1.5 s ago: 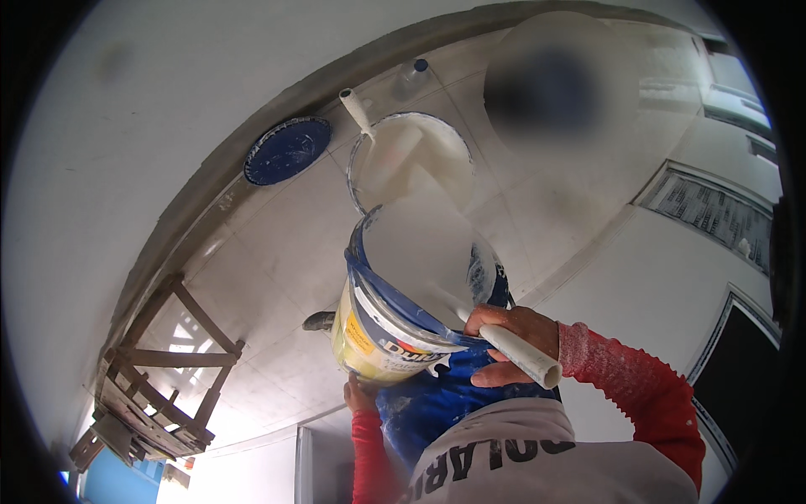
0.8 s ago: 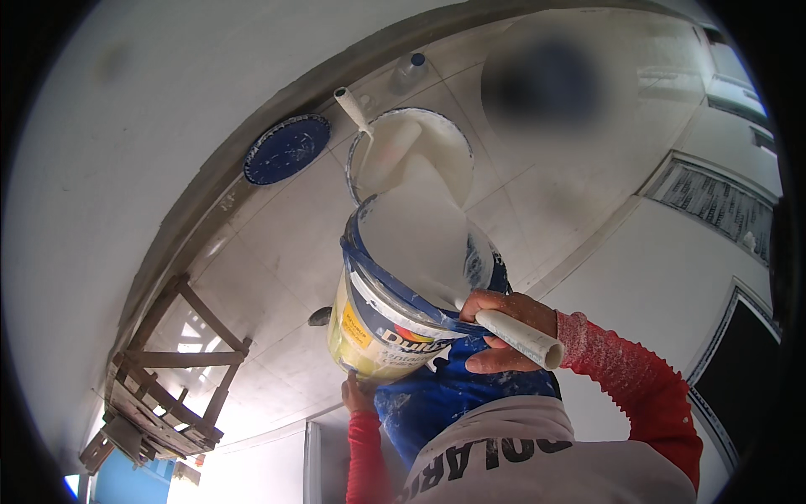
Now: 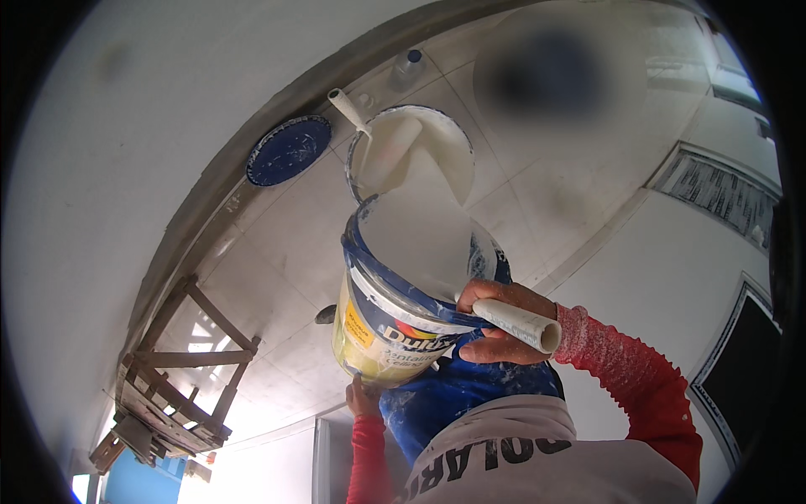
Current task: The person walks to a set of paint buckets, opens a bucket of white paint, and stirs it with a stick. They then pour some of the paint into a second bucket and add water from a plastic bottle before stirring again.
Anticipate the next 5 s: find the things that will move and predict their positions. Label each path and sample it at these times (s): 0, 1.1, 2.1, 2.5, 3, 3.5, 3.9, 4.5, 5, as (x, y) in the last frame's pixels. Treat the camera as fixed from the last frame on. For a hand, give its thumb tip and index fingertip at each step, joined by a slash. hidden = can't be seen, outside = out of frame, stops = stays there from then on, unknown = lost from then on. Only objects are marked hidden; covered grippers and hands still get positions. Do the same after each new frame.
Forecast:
Dulux paint bucket: (411, 292) (409, 290) (409, 286) (414, 281) (414, 279) (420, 282) stops
white plastic stirring pipe: (499, 315) (505, 275) (528, 206) (527, 183) (520, 143) (504, 120) (487, 110) (473, 121) (484, 127)
left hand: (354, 375)/(360, 382) (351, 381)/(355, 384) (349, 392)/(354, 390) (350, 394)/(358, 390) (362, 397)/(364, 396) (368, 391)/(368, 395) (364, 394)/(365, 397) (351, 410)/(352, 412) (348, 412)/(351, 415)
right hand: (463, 361)/(466, 312) (470, 318)/(473, 284) (487, 242)/(486, 234) (488, 217)/(487, 216) (487, 180)/(484, 180) (479, 148)/(479, 156) (468, 132)/(467, 139) (459, 149)/(461, 157) (469, 140)/(476, 169)

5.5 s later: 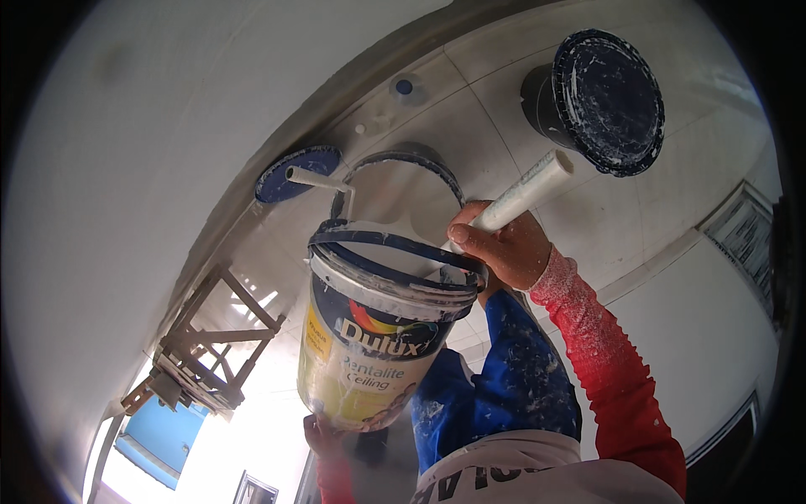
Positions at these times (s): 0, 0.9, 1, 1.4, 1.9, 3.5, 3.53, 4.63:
white plastic stirring pipe: (501, 212) (515, 276) (513, 279) (504, 288) (473, 308) (478, 302) (476, 301) (463, 306)
right hand: (451, 236)/(455, 233) (487, 279)/(492, 258) (488, 282)/(493, 261) (483, 297)/(495, 273) (442, 302)/(458, 280) (451, 293)/(470, 280) (451, 293)/(470, 279) (444, 300)/(466, 272)

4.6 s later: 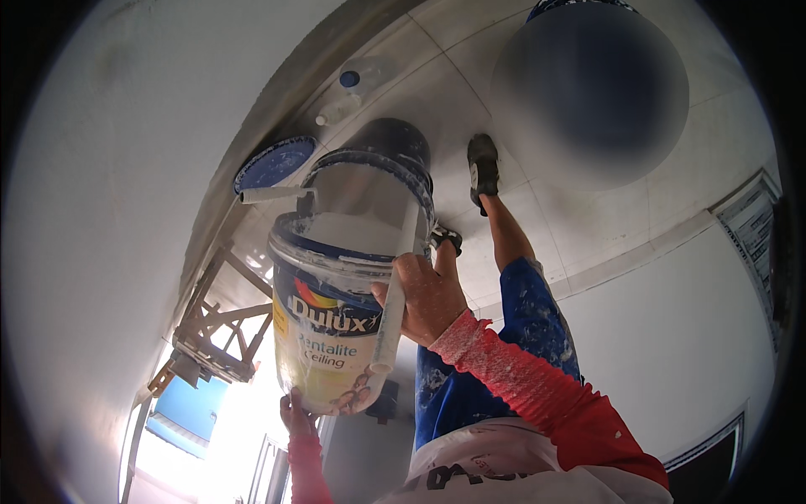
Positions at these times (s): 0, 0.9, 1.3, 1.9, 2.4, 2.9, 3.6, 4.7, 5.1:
white plastic stirring pipe: (395, 296) (396, 297) (392, 294) (408, 289) (438, 276) (437, 263) (438, 254) stops
left hand: (294, 388)/(299, 393) (289, 385)/(295, 388) (284, 383)/(291, 385) (278, 386)/(289, 382) (274, 389)/(286, 383) (298, 386)/(296, 387) (292, 394)/(304, 389) (303, 400)/(303, 406) (306, 398)/(307, 405)
right hand: (377, 290)/(401, 263) (380, 288)/(402, 267) (373, 290)/(398, 259) (386, 285)/(411, 260) (409, 276)/(429, 248) (405, 263)/(428, 239) (408, 258)/(423, 237) (402, 252)/(424, 229) (406, 250)/(430, 232)

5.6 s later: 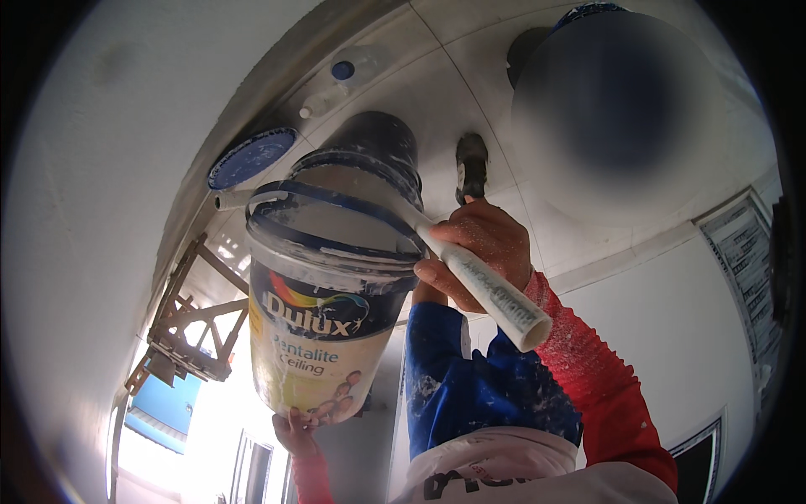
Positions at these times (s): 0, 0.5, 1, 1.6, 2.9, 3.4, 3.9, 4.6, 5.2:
white plastic stirring pipe: (460, 262) (462, 239) (432, 229) (420, 229) (419, 234) (430, 237) (430, 246) (407, 281) (415, 296)
right hand: (416, 271)/(438, 236) (406, 251)/(433, 220) (380, 237)/(399, 219) (386, 228)/(395, 221) (353, 206)/(369, 220) (361, 211)/(380, 227) (351, 227)/(380, 240) (343, 258)/(377, 262) (348, 269)/(376, 274)

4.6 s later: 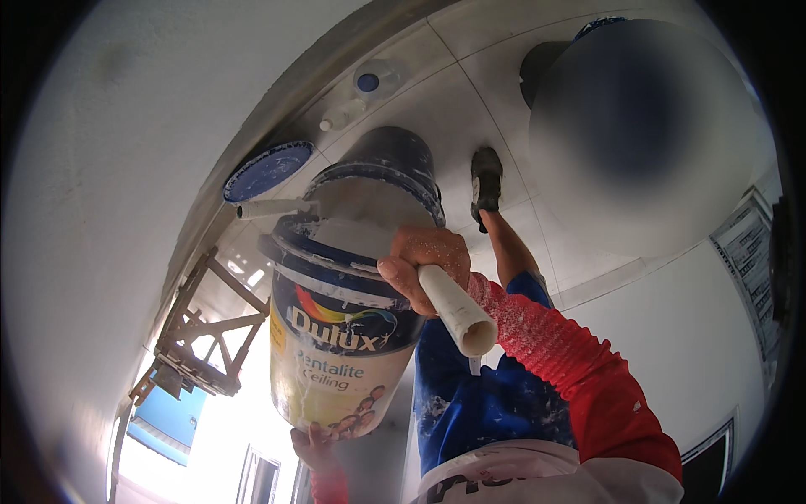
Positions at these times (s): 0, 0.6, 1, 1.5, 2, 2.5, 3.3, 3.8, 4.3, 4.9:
white plastic stirring pipe: (441, 290) (449, 304) (451, 299) (475, 275) (472, 267) (455, 282) (447, 302) (463, 285) (454, 298) (457, 302)
right hand: (377, 266)/(409, 271) (382, 278)/(409, 283) (388, 267)/(414, 278) (399, 256)/(423, 270) (396, 247)/(424, 258) (391, 250)/(412, 256) (379, 277)/(412, 276) (382, 280)/(415, 283) (379, 286)/(411, 285) (390, 275)/(418, 279)

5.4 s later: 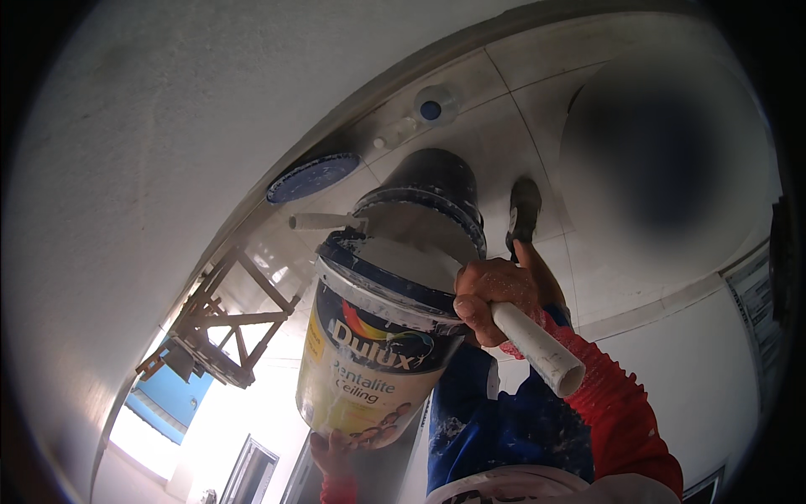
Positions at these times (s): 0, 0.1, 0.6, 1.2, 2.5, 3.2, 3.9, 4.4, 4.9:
Dulux paint bucket: (374, 345) (374, 345) (374, 345) (372, 346) (396, 346) (386, 348) (364, 359) stops
white plastic stirring pipe: (511, 323) (492, 342) (513, 326) (501, 347) (534, 316) (501, 287) (484, 279) (469, 284) (456, 300)
left hand: (334, 428)/(329, 432) (333, 428)/(330, 432) (332, 428)/(328, 433) (332, 429)/(328, 432) (403, 293)/(378, 275) (375, 341)/(376, 317) (378, 409)/(375, 383) (392, 410)/(386, 388) (403, 418)/(395, 396)
right hand: (442, 306)/(471, 312) (437, 322)/(466, 325) (445, 308)/(471, 313) (441, 333)/(468, 332) (491, 293)/(497, 294) (483, 284)/(489, 271) (499, 291)/(503, 273) (496, 289)/(500, 275) (387, 287)/(378, 240)

